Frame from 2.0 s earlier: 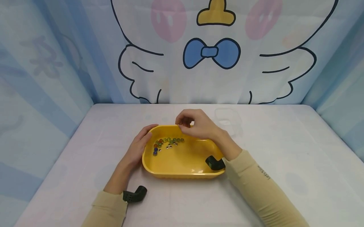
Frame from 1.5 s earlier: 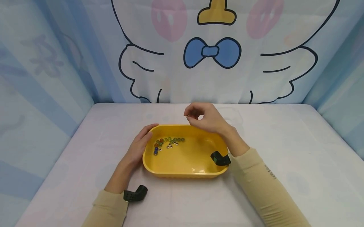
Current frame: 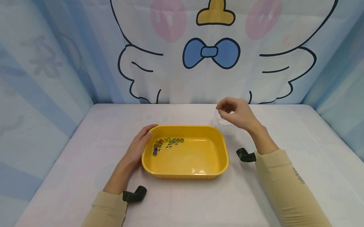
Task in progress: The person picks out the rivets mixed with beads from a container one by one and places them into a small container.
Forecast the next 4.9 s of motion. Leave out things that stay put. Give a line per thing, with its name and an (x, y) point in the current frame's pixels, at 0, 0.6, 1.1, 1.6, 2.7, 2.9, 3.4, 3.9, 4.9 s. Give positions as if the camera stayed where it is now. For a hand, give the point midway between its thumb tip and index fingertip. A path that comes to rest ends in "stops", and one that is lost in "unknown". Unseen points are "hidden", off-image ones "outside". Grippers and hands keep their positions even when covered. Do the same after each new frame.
small silver rivet: (218, 110) (223, 113) (224, 113) (220, 128) stops
right hand: (219, 111) (224, 115) (226, 114) (223, 112) (205, 105) (200, 106) (186, 112) (180, 117) (173, 135)

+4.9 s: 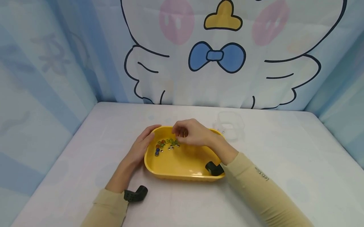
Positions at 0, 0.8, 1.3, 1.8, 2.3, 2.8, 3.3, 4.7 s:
small silver rivet: (172, 148) (172, 148) (172, 148) (172, 148) (172, 148) (172, 148) (174, 141) (187, 116)
right hand: (177, 136) (175, 147) (174, 149) (174, 152) (175, 152) (175, 147) (176, 141) (189, 118)

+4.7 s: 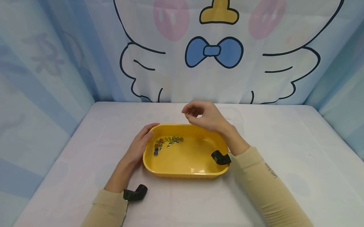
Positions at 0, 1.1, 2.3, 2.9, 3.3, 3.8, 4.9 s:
small silver rivet: (185, 113) (217, 105) (228, 111) hidden hidden hidden hidden
right hand: (186, 116) (218, 107) (229, 112) (226, 110) (221, 107) (215, 105) (191, 111)

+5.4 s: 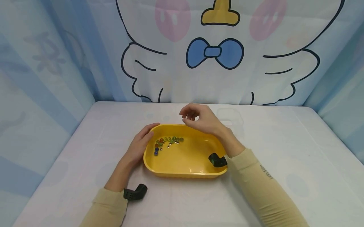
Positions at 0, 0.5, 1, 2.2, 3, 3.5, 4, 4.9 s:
right hand: (183, 118) (179, 126) (174, 135) (171, 147) (172, 152) (175, 153) (175, 151) (174, 143)

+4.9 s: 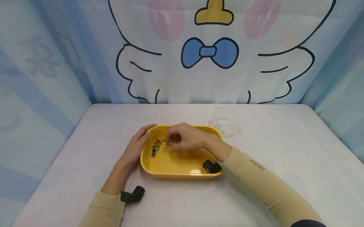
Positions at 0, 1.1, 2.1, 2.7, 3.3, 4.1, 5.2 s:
small silver rivet: (168, 144) (176, 123) (200, 109) (213, 111) (220, 112) hidden hidden
right hand: (170, 144) (177, 123) (201, 111) (214, 111) (221, 114) (224, 114) (217, 109)

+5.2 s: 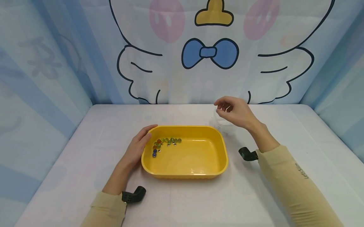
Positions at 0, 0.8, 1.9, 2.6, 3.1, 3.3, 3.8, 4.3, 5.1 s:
right hand: (217, 109) (204, 105) (184, 114) (177, 124) (175, 130) (175, 131) (174, 138) (175, 143) (175, 144)

